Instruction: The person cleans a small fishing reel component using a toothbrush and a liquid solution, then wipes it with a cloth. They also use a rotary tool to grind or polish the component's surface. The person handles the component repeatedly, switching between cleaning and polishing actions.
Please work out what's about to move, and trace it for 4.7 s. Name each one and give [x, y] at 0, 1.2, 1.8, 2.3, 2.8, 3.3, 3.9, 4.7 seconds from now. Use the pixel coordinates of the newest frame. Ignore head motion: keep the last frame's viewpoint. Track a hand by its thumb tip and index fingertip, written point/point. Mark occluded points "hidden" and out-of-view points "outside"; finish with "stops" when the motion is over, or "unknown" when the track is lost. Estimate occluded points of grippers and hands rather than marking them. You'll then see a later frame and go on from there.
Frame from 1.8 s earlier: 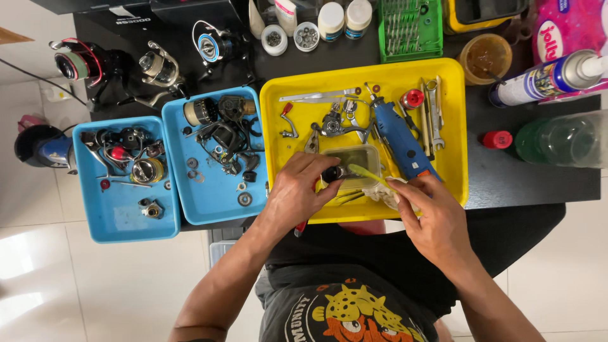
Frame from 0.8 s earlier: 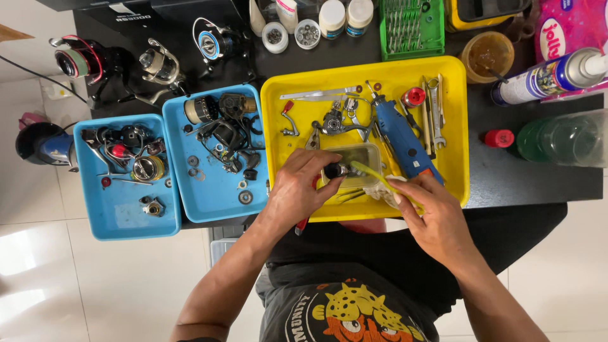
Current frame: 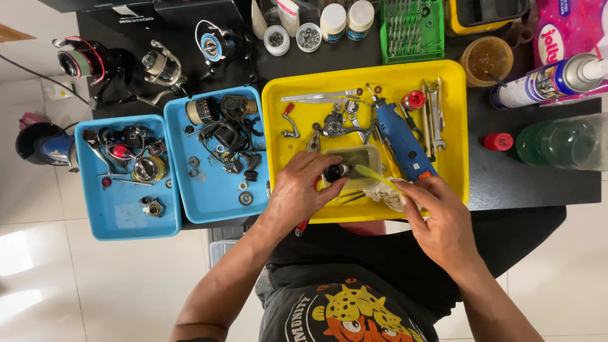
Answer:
yellow-green toothbrush: [388, 182] [387, 184] [391, 170] [376, 169] [386, 184] [387, 182] [396, 180] [392, 187]
right hand: [403, 197]/[394, 184] [402, 198]/[392, 185] [411, 188]/[401, 174] [389, 182]/[379, 173] [403, 199]/[395, 188] [405, 196]/[395, 183] [411, 197]/[401, 183] [405, 202]/[396, 188]

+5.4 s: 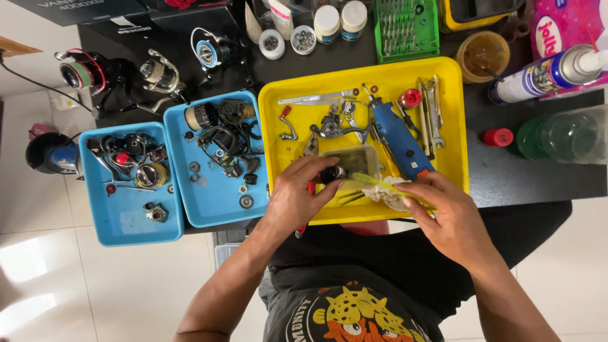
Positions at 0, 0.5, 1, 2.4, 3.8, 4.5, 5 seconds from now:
yellow-green toothbrush: [388, 187] [390, 181] [392, 181] [376, 168] [380, 183] [377, 187] [384, 182]
left hand: [338, 181]/[337, 161] [337, 181]/[337, 160] [336, 179]/[336, 160] [323, 162]/[336, 152] [339, 163]/[338, 151] stops
right hand: [406, 199]/[396, 186] [408, 196]/[396, 182] [407, 198]/[397, 183] [392, 184]/[381, 171] [397, 197]/[387, 186] [392, 200]/[383, 191] [403, 194]/[393, 184]

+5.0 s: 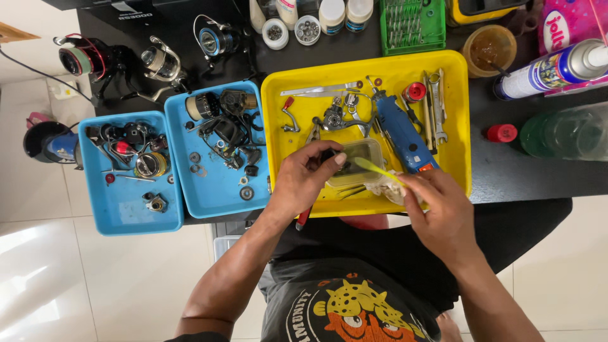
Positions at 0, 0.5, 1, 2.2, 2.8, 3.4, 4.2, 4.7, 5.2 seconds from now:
yellow-green toothbrush: [389, 176] [385, 180] [388, 175] [388, 179] [386, 171] [380, 181] [384, 184] [403, 166] [443, 156]
small black reel component: [331, 159] [337, 164] [334, 163] [339, 158] [330, 157] [330, 159] [336, 171] [329, 156] [336, 163]
right hand: [407, 189]/[397, 178] [399, 192]/[392, 181] [403, 190]/[397, 180] [394, 191]/[390, 181] [412, 184]/[404, 174] [401, 191]/[395, 182] [402, 192]/[394, 183] [422, 180]/[415, 168] [452, 170]/[454, 154]

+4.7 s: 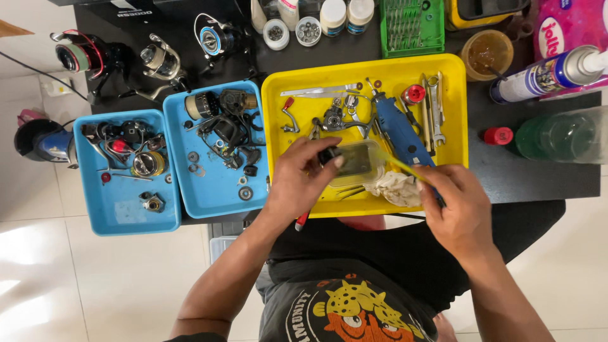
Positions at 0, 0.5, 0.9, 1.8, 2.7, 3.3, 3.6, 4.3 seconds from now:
yellow-green toothbrush: [404, 166] [442, 157] [444, 130] [442, 119] stops
small black reel component: [329, 157] [336, 164] [342, 165] [357, 162] [354, 167] [355, 158] [358, 160] [360, 165]
stained white cloth: [394, 188] [394, 188] [394, 188] [381, 187] [370, 186] [389, 170] [388, 169] [384, 174]
left hand: [340, 160]/[337, 138] [340, 169]/[339, 151] [344, 171]/[343, 151] [368, 178]/[346, 156] [365, 183]/[337, 163] [361, 170]/[342, 158] [371, 178]/[345, 161] [371, 179]/[350, 165]
right hand: [420, 181]/[414, 169] [449, 172]/[451, 155] [447, 139]/[458, 130] [378, 182]/[384, 175] [372, 182]/[384, 181] [378, 186]/[401, 167] [386, 172]/[395, 165] [381, 182]/[389, 186]

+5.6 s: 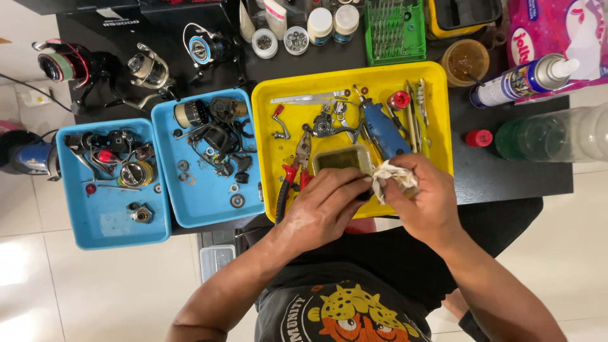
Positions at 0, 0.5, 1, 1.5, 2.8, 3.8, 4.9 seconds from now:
small black reel component: [363, 193] [366, 190] [368, 203] [360, 203] [362, 188] [334, 181] [344, 158]
stained white cloth: [392, 180] [396, 187] [424, 191] [396, 203] [405, 192] [454, 151] [422, 134]
left hand: [366, 197]/[371, 182] [361, 198]/[372, 189] [359, 213]/[367, 190] [356, 217]/[366, 185] [363, 203]/[366, 177] [327, 194]/[332, 169] [328, 151]/[332, 146]
right hand: [386, 181]/[389, 166] [388, 187]/[392, 175] [410, 194]/[407, 186] [382, 209]/[393, 187] [399, 197]/[404, 175] [445, 152]/[462, 137] [343, 178]/[361, 148]

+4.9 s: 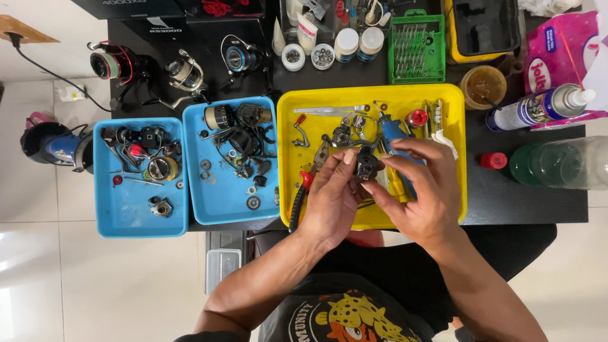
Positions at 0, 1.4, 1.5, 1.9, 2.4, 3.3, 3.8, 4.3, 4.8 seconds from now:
small black reel component: [367, 164] [361, 179] [359, 178] [355, 181] [353, 181] [365, 184] [362, 206] [365, 210] [370, 196]
stained white cloth: [445, 145] [391, 201] [384, 198] [386, 213] [387, 217] [403, 211] [387, 196] [388, 205] [390, 213]
left hand: [351, 158]/[354, 153] [361, 182]/[355, 168] [358, 181]/[353, 169] [358, 180]/[347, 168] [361, 186]/[341, 169] [352, 172]/[361, 173] [370, 186]/[364, 192] [377, 195]/[366, 199] [371, 174]/[371, 178]
right hand: [365, 183]/[385, 155] [391, 188]/[388, 179] [388, 191]/[384, 183] [380, 187]/[377, 182] [378, 193]/[379, 188] [414, 206]/[416, 198] [392, 227]/[384, 214] [391, 232]/[385, 226] [389, 202]/[380, 196]

